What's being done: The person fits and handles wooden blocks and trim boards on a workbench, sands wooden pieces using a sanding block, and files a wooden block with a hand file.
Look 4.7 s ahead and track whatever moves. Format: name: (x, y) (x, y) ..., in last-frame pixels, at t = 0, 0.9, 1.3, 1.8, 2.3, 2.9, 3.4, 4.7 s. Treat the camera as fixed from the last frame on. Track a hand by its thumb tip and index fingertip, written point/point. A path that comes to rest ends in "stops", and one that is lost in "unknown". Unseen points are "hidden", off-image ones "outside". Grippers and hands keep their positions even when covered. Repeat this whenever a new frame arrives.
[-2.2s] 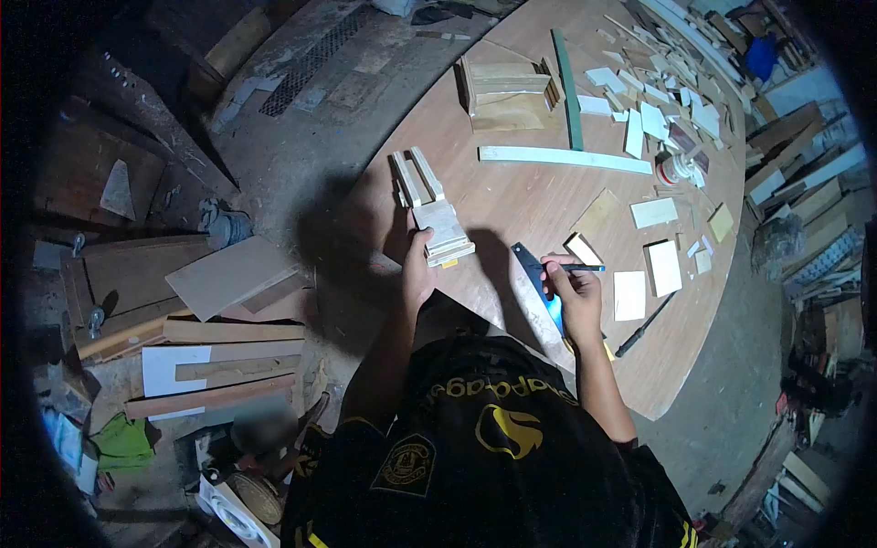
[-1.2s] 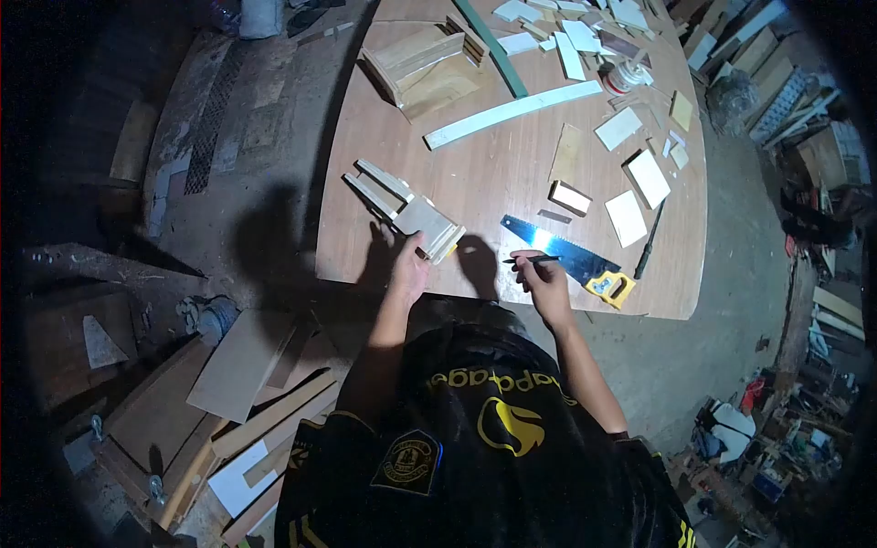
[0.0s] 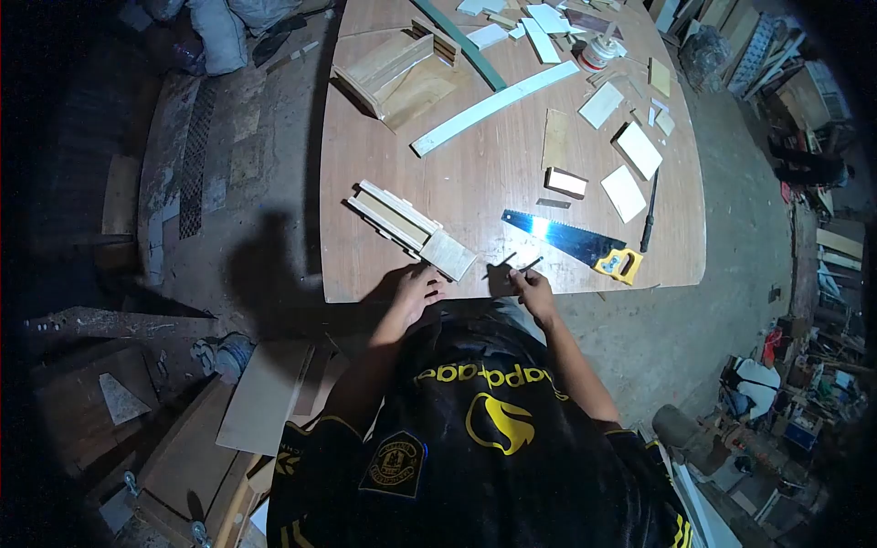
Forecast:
wooden model frame with long rails: (412, 232) (414, 228) (415, 229) (419, 229) (445, 222) (462, 211) (440, 225) (435, 231)
black pen: (528, 267) (518, 264) (529, 264) (536, 257) (527, 219) (544, 211) stops
left hand: (433, 268)/(435, 267) (442, 251)/(439, 212) (425, 243)/(425, 209) (431, 247)/(410, 214) (452, 240)/(434, 215) (473, 225)/(444, 206) (447, 242)/(428, 216) (427, 264)/(396, 254)
right hand: (513, 271)/(511, 280) (504, 274)/(502, 274) (516, 271)/(513, 278) (525, 267)/(525, 266) (541, 227)/(545, 221) (569, 188)/(570, 179) (579, 113)/(597, 99) (606, 105)/(615, 107)

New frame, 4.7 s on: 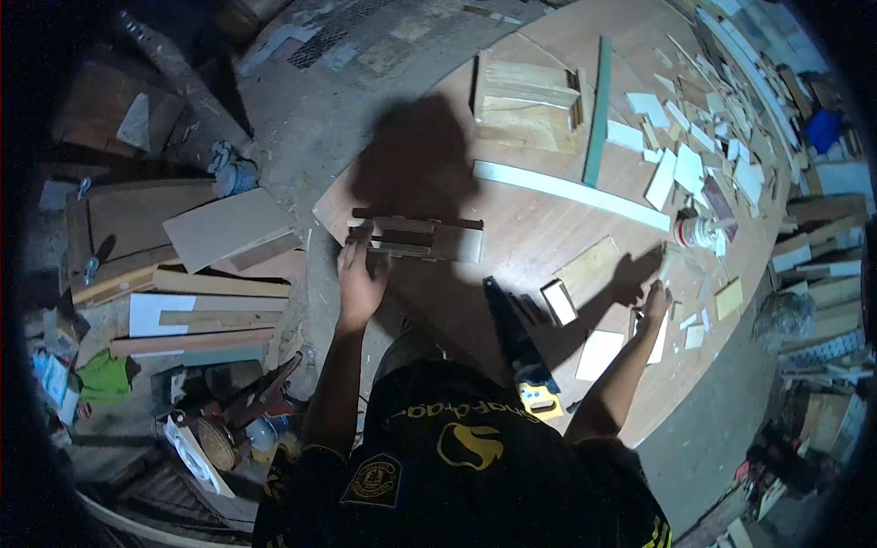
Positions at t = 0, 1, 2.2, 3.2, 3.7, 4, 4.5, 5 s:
pale rectangular wooden board: (666, 266) (473, 243) (472, 240) (430, 239) (433, 239) (434, 239) (437, 239) (441, 242)
left hand: (385, 257)/(370, 227) (432, 264)/(437, 222) (435, 256)/(436, 214) (389, 254)/(390, 213) (392, 254)/(392, 215) (398, 258)/(397, 216) (404, 258)/(405, 214) (408, 251)/(411, 212)
right hand: (658, 278)/(665, 287) (518, 265)/(502, 228) (508, 263)/(509, 222) (481, 261)/(483, 210) (477, 266)/(485, 219) stops

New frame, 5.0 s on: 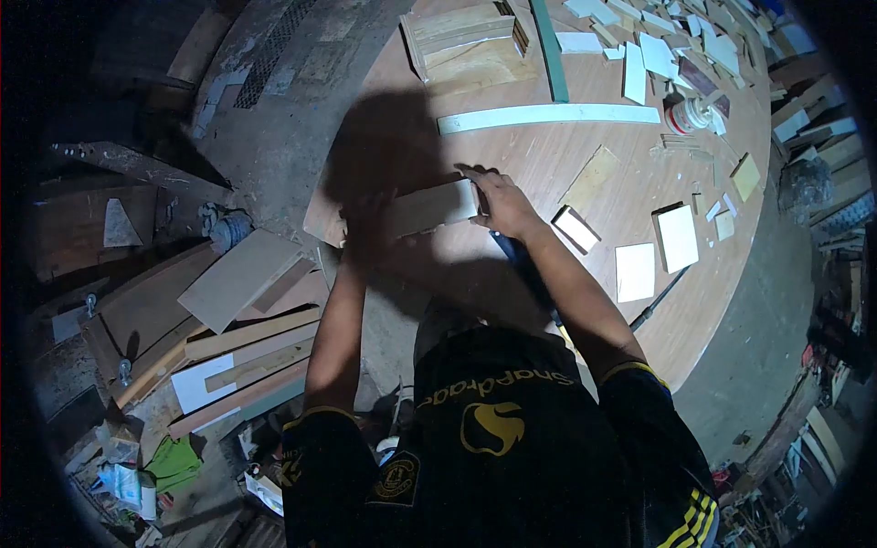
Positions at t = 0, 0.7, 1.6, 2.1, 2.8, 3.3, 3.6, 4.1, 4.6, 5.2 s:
pale rectangular wooden board: (429, 210) (426, 207) (423, 211) (424, 210) (427, 209) (429, 210) (423, 198) (486, 227) (475, 199) (469, 202)
left hand: (402, 231)/(389, 192) (407, 235)/(393, 194) (408, 233)/(409, 196) (405, 233)/(396, 196) (403, 236)/(395, 194) (405, 234)/(395, 193) (406, 234)/(390, 193) (449, 258)/(419, 209) (424, 233)/(408, 189) (431, 231)/(419, 189)
right hand: (478, 218)/(469, 168) (567, 258)/(582, 225) (584, 252)/(595, 220) (580, 253)/(586, 230) (575, 258)/(578, 236) (575, 256)/(578, 237) (578, 255)/(581, 235) (520, 221)/(519, 211) (498, 188)/(504, 185) (494, 191)/(508, 186)

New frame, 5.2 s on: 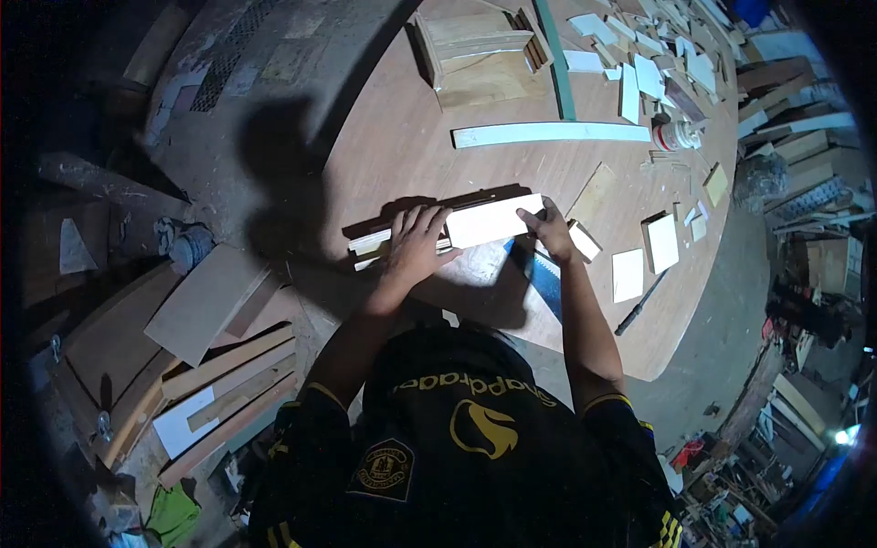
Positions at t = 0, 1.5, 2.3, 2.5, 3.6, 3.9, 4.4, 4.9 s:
wooden model frame with long rails: (414, 236) (423, 234) (422, 237) (423, 235) (425, 226) (424, 225) (424, 221) (431, 215)
pale rectangular wooden board: (495, 221) (493, 218) (494, 219) (495, 218) (495, 219) (494, 217) (493, 218) (534, 261)
left hand: (458, 251)/(446, 207) (456, 245)/(444, 204) (450, 251)/(444, 209) (450, 251)/(445, 208) (450, 253)/(444, 208) (450, 255)/(444, 209) (452, 250)/(446, 208) (494, 281)/(489, 237)
right hand: (518, 210)/(527, 203) (517, 210)/(525, 198) (517, 211)/(525, 199) (517, 211)/(525, 199) (516, 214)/(526, 198) (515, 209)/(525, 194) (516, 207)/(524, 196) (577, 255)/(575, 245)

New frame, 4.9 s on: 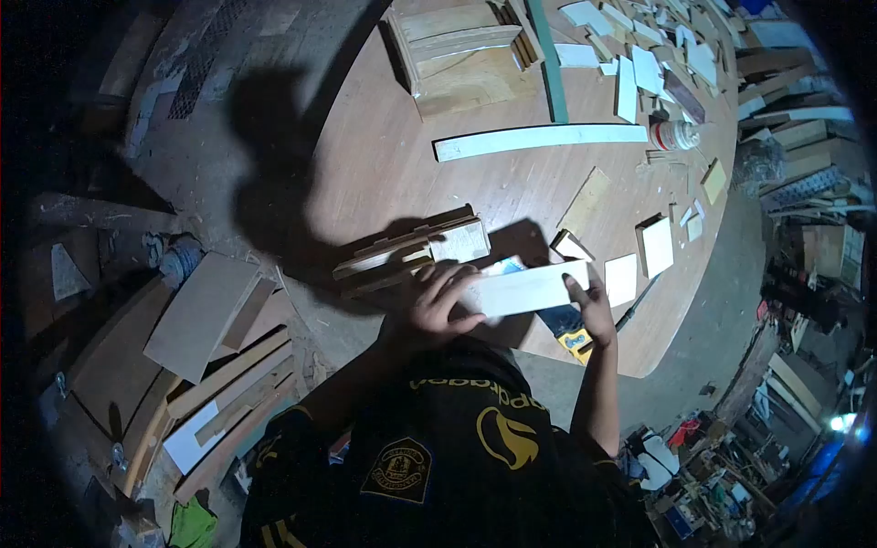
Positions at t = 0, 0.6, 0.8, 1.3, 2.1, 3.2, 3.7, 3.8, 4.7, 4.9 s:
wooden model frame with long rails: (414, 252) (426, 267) (424, 253) (410, 271) (371, 201) (388, 159) stops
pale rectangular wooden board: (523, 290) (520, 339) (544, 359) (552, 375) (513, 342) (511, 293) (509, 277) (504, 275) (575, 361) (585, 389)
left hand: (482, 318)/(475, 274) (423, 283)/(413, 236) (414, 268)/(403, 232) (402, 275)/(389, 254) (353, 222)/(360, 183) (368, 160)/(408, 151) (479, 260)/(480, 245) (488, 265)/(492, 255) (599, 387)/(606, 367) (605, 420)/(615, 401)
right hand: (568, 278)/(566, 265) (553, 338)/(549, 328) (575, 360)/(571, 352) (579, 380)/(577, 369) (544, 353)/(543, 342) (523, 341)/(529, 328) (507, 336)/(516, 313) (502, 337)/(510, 313) (531, 378)/(531, 367) (543, 391)/(545, 376)

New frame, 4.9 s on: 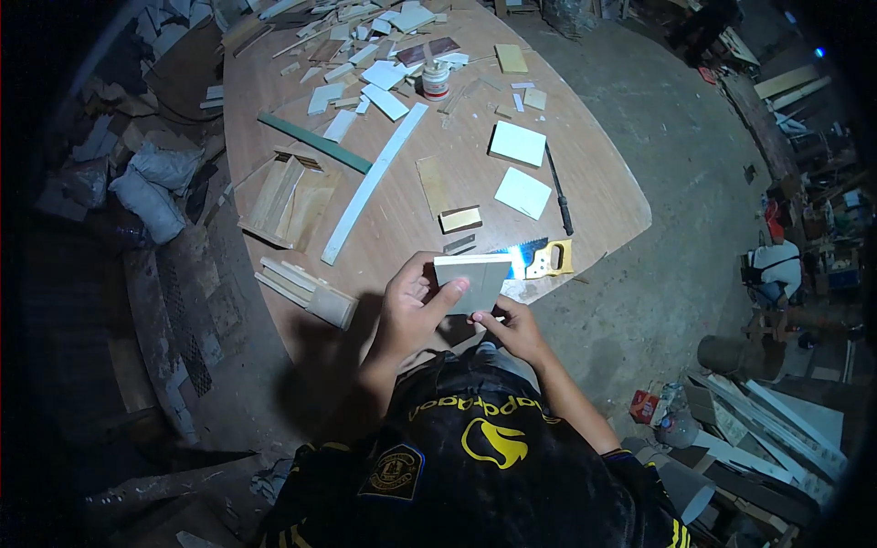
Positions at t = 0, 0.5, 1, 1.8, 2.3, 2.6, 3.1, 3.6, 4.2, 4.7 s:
pale rectangular wooden board: (471, 282) (522, 291) (485, 255) (486, 273) (496, 282) (502, 276) (457, 269) (400, 299) (398, 308) (441, 312)
left hand: (461, 282)/(455, 263) (512, 297)/(508, 276) (478, 237)/(470, 215) (463, 251)/(460, 253) (471, 261)/(470, 272) (477, 257)/(489, 262) (431, 247)/(443, 244) (373, 284)/(386, 278) (365, 309)/(371, 297) (440, 317)/(414, 320)
right hand: (476, 318)/(473, 308) (508, 310)/(504, 295) (512, 310)/(502, 306) (529, 323)/(520, 315) (544, 321)/(536, 313) (540, 320)/(533, 312) (500, 323)/(493, 316) (455, 339)/(446, 332) (460, 324)/(459, 323) (513, 309)/(505, 308)

